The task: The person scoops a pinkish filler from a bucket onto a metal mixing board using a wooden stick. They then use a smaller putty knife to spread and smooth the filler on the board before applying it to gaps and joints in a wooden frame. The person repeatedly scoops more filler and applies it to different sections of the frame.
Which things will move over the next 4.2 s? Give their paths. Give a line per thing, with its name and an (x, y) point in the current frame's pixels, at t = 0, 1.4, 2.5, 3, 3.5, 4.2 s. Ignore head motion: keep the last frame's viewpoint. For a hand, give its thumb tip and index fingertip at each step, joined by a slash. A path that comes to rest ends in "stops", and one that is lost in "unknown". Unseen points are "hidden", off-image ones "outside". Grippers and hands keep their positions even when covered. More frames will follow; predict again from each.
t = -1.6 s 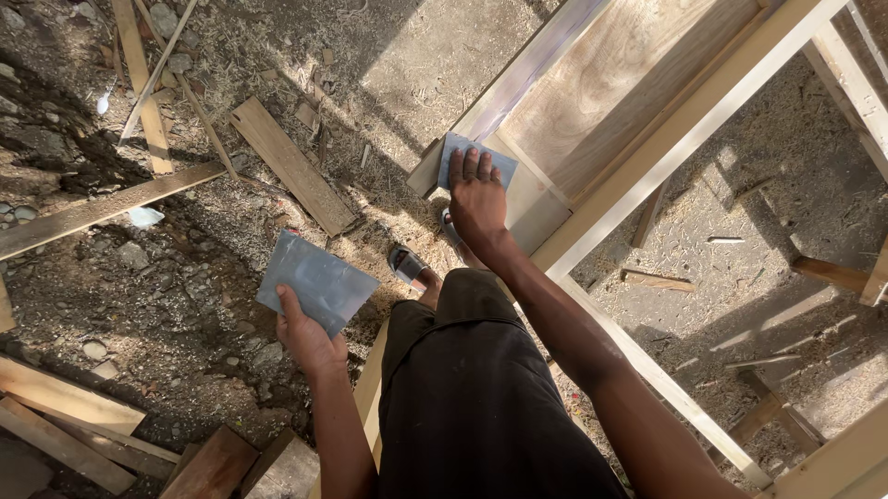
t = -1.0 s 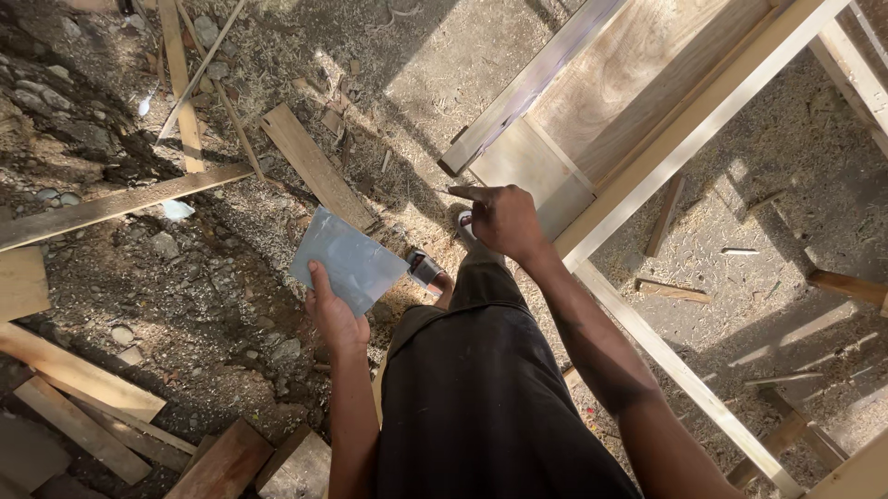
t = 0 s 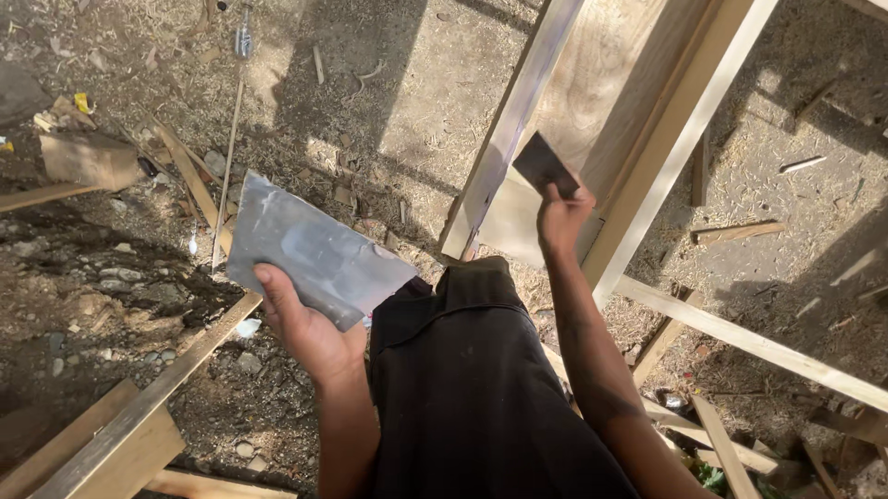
large metal mixing plate: (314, 254) (344, 251) (360, 252) (311, 269) (328, 268) (336, 256)
small metal putty knife blade: (545, 166) (490, 247) (420, 333) (505, 197) (496, 213) (480, 235)
left hand: (263, 279)/(285, 237) (301, 239)/(325, 222) (338, 245)/(349, 263) (273, 267)/(291, 258) (291, 262)/(306, 255) (297, 251)/(315, 245)
right hand: (546, 184)/(545, 166) (483, 252)/(485, 237) (441, 343)/(421, 326) (522, 212)/(520, 202) (504, 224)/(483, 208) (477, 257)/(468, 236)

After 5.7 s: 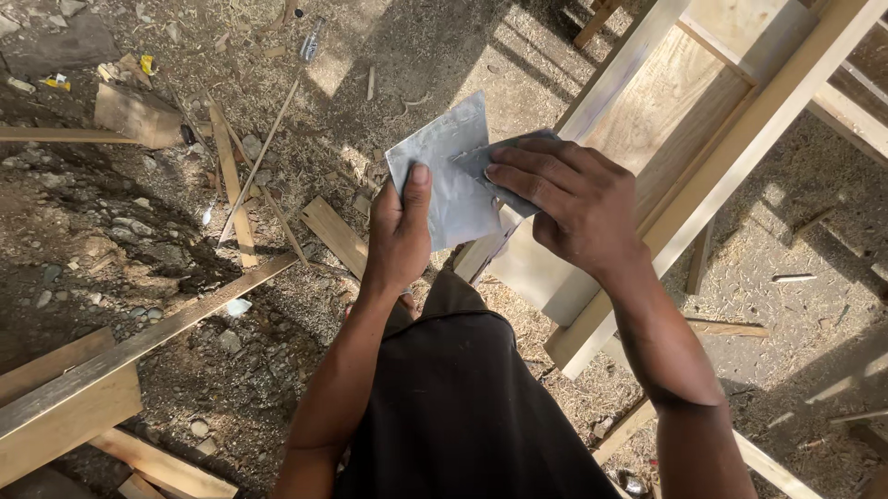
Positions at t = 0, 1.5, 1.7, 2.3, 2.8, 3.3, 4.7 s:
large metal mixing plate: (447, 173) (374, 120) (347, 114) (375, 174) (401, 179) (327, 222) (360, 246)
small metal putty knife blade: (511, 169) (417, 258) (497, 233) (493, 206) (484, 228) (600, 136) (535, 189)
left hand: (418, 170)/(426, 209) (341, 127)/(370, 157) (289, 119)/(334, 147) (308, 188)/(347, 155) (372, 188)/(389, 216) (287, 224)/(296, 206) (326, 239)/(349, 234)
right hand: (524, 192)/(493, 171) (468, 260)/(416, 250) (493, 239)/(491, 239) (491, 206)/(480, 208) (513, 253)/(471, 232) (620, 146)/(600, 125) (549, 213)/(537, 187)

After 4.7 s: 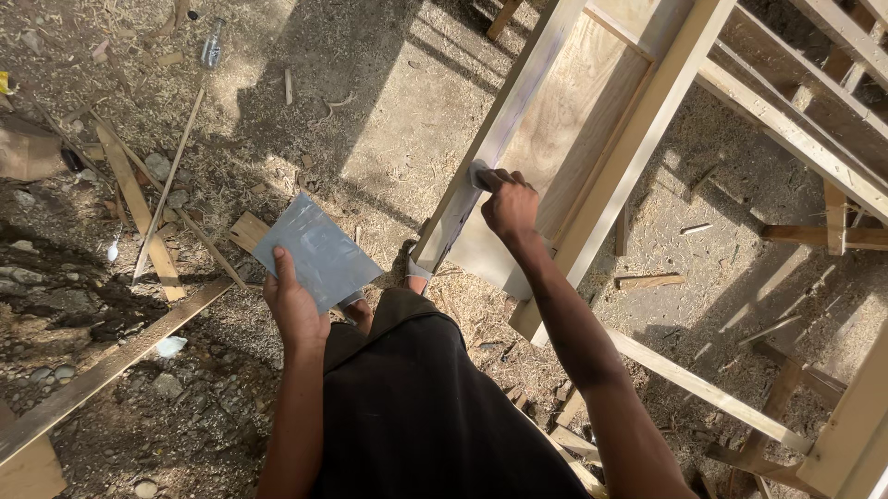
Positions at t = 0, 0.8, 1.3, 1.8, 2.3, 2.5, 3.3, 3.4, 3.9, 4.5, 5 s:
large metal mixing plate: (315, 254) (334, 239) (333, 224) (289, 244) (295, 293) (303, 291) (355, 219) (359, 219) (418, 252) (547, 309) (621, 291)
small metal putty knife blade: (480, 175) (404, 299) (424, 255) (541, 130) (566, 28) (558, 49) (511, 218) (502, 242) (439, 364) (694, 417) (695, 454)
left hand: (277, 251)/(300, 243) (287, 243)/(324, 226) (304, 235)/(323, 269) (244, 249)/(261, 232) (254, 293)/(271, 288) (265, 292)/(278, 285) (320, 207)/(340, 201) (326, 205)/(348, 199) (368, 269)/(395, 286) (515, 324)/(524, 323) (570, 318)/(600, 321)
right hand: (497, 196)/(481, 172) (402, 317)/(399, 302) (430, 267)/(408, 257) (555, 139)/(536, 116) (585, 39)/(563, 20) (569, 68)/(547, 41) (511, 234)/(524, 212) (502, 258)/(512, 233) (436, 385)/(444, 355) (678, 434)/(721, 423) (658, 444)/(729, 459)

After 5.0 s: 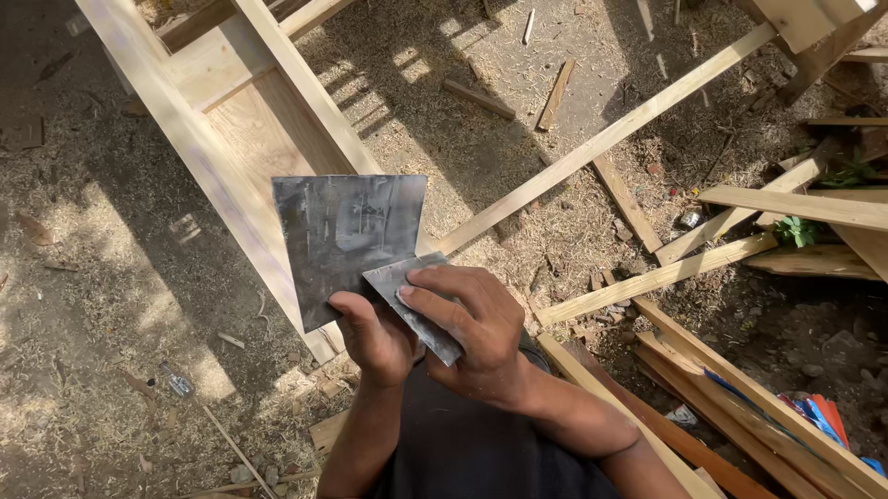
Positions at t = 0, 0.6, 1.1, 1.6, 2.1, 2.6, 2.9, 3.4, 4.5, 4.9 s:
large metal mixing plate: (344, 238) (402, 234) (383, 237) (366, 240) (359, 265) (320, 240) (306, 254) (287, 245) (366, 234) (376, 235)
small metal putty knife blade: (416, 301) (431, 286) (407, 274) (372, 324) (381, 269) (359, 329) (364, 329) (458, 277) (351, 362) (356, 347)
left hand: (337, 301)/(373, 264) (379, 306)/(427, 253) (375, 306)/(414, 264) (357, 304)/(398, 278) (358, 325)/(389, 266) (302, 313)/(345, 258) (295, 328)/(335, 254) (235, 279)/(261, 234) (383, 266)/(402, 275) (377, 271)/(406, 268)
right hand: (413, 318)/(407, 287) (412, 289)/(425, 269) (400, 290)/(409, 261) (360, 323)/(359, 310) (367, 273)/(374, 254) (345, 343)/(345, 322) (353, 344)/(353, 323) (443, 270)/(441, 263) (338, 389)/(331, 368) (339, 370)/(333, 347)

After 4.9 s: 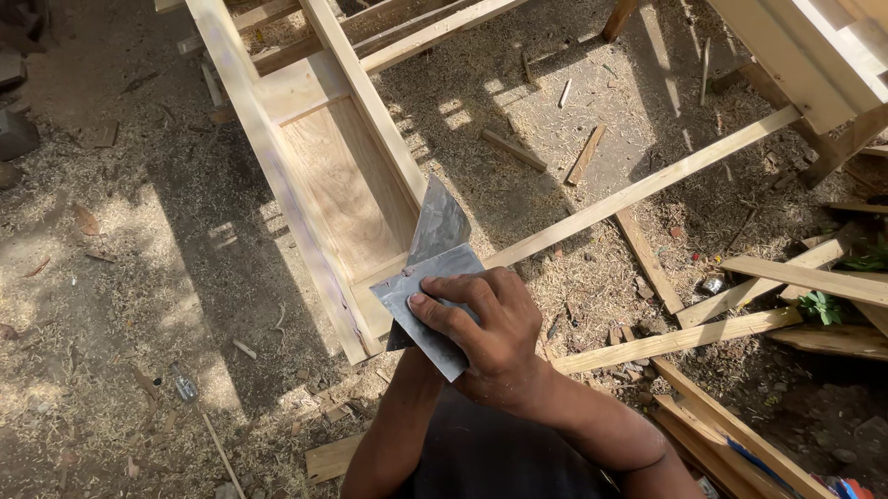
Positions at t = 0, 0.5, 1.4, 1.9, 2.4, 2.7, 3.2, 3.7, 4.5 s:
large metal mixing plate: (436, 236) (419, 280) (438, 253) (424, 257) (428, 275) (431, 254) (476, 260) (528, 269) (516, 281)
small metal putty knife blade: (433, 305) (444, 267) (461, 286) (447, 311) (449, 268) (447, 271) (612, 177) (617, 187) (590, 218)
left hand: (431, 269)/(458, 269) (427, 277)/(447, 267) (461, 298)/(469, 301) (421, 282)/(448, 277) (465, 291)/(475, 282) (446, 261)/(457, 290) (463, 250)/(469, 260) (522, 281)/(532, 255) (510, 286)/(523, 265)
right hand: (412, 327)/(417, 298) (434, 284)/(436, 259) (440, 308)/(452, 281) (429, 323)/(435, 297) (436, 293)/(437, 263) (449, 293)/(446, 267) (612, 200)/(655, 132) (632, 164)/(693, 128) (595, 193)/(638, 177)

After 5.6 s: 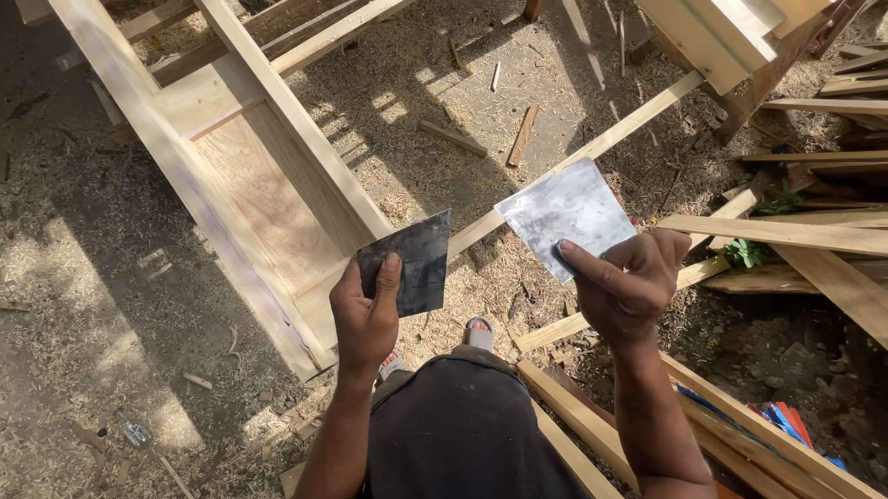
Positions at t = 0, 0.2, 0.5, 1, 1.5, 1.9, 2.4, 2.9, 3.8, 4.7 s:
large metal mixing plate: (408, 265) (413, 270) (426, 267) (448, 269) (456, 277) (443, 293) (431, 285) (423, 265) (394, 234) (416, 290)
small metal putty knife blade: (566, 216) (558, 216) (542, 212) (577, 204) (527, 171) (522, 184) (495, 232) (492, 279) (502, 279) (646, 357)
left hand: (393, 259)/(399, 275) (398, 264)/(401, 282) (412, 266)/(418, 278) (437, 277)/(437, 261) (444, 289)/(446, 266) (438, 296)/(438, 278) (422, 294)/(422, 277) (408, 267)/(407, 250) (428, 278)/(441, 261) (402, 318)/(404, 307)
right hand: (566, 252)/(567, 249) (583, 240)/(574, 238) (579, 263)/(576, 247) (576, 201)/(572, 166) (542, 156)/(534, 162) (522, 175)/(548, 145) (492, 216)/(539, 168) (485, 269)/(520, 225) (517, 292)/(505, 280) (665, 328)/(672, 334)

